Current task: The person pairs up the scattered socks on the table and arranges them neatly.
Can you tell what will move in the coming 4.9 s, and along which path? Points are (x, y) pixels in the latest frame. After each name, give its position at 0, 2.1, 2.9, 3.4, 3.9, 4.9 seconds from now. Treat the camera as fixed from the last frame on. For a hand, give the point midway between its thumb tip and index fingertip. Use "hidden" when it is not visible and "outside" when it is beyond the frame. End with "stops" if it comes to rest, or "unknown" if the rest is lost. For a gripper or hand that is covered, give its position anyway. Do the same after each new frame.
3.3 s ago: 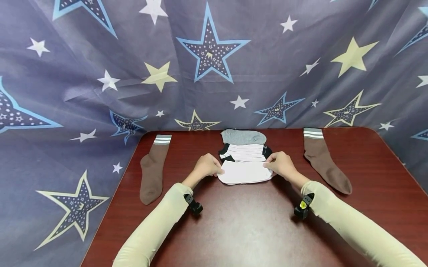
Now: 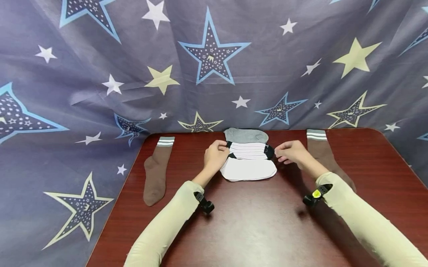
brown sock with striped cuff: (325, 158) (325, 158) (315, 168) (313, 165) (306, 162) (274, 141)
left hand: (222, 146) (298, 151) (295, 154) (297, 151) (297, 148) (266, 128)

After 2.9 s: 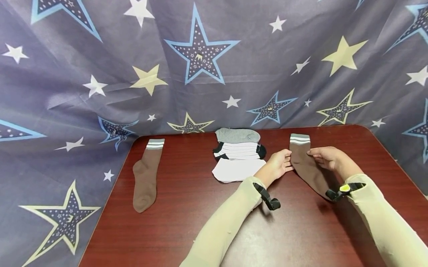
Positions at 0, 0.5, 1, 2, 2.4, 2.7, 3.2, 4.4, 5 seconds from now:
brown sock with striped cuff: (307, 167) (305, 165) (298, 162) (267, 142) (253, 140) (240, 140) (235, 145) (226, 173) (221, 181)
left hand: (287, 152) (288, 150) (289, 147) (257, 127) (236, 124) (219, 124) (203, 130) (186, 156) (184, 160)

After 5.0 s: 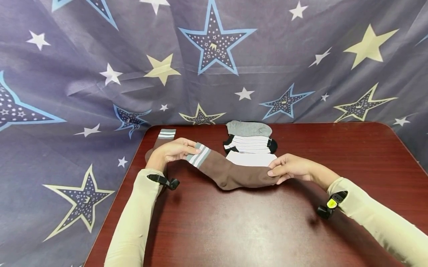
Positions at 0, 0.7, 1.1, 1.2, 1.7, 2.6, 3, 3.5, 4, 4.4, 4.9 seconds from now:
brown sock with striped cuff: (231, 174) (247, 184) (255, 187) (254, 188) (252, 193) (256, 194) (258, 191) (256, 191) stops
left hand: (195, 152) (208, 169) (213, 174) (213, 175) (211, 176) (213, 180) stops
right hand: (262, 174) (277, 177) (281, 176) (281, 176) (280, 172) (283, 174) stops

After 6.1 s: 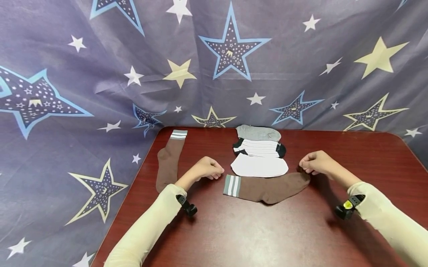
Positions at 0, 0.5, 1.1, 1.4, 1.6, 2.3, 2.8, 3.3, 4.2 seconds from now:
brown sock with striped cuff: (169, 160) (169, 160) (170, 159) (173, 161) (175, 163) (182, 164) (190, 160) (197, 160) (205, 150)
left hand: (217, 171) (182, 147) (157, 154) (161, 161) (163, 163) (177, 166) (186, 162) (193, 156) (190, 142)
right hand: (293, 164) (264, 142) (216, 150) (206, 157) (202, 162) (191, 170) (193, 166) (194, 167) (211, 161)

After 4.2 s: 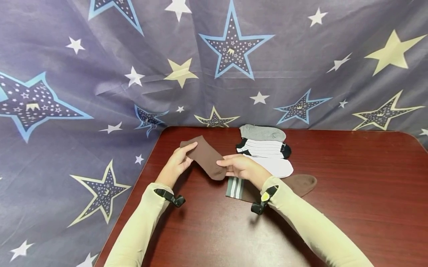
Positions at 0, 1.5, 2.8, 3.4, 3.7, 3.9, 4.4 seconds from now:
brown sock with striped cuff: (205, 153) (221, 149) (230, 149) (242, 148) (249, 151) (253, 153) (261, 158)
left hand: (192, 143) (198, 135) (199, 133) (204, 139) (209, 141) (211, 144) (216, 148)
right hand: (213, 162) (240, 158) (258, 152) (269, 142) (276, 142) (281, 143) (287, 144)

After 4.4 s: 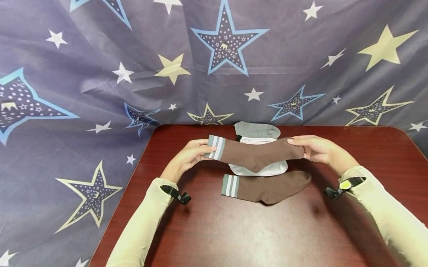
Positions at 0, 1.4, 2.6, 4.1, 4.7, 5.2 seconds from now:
brown sock with striped cuff: (256, 156) (268, 179) (268, 187) stops
left hand: (211, 146) (220, 170) (222, 174) (221, 176) stops
right hand: (282, 141) (289, 158) (286, 164) (289, 167) stops

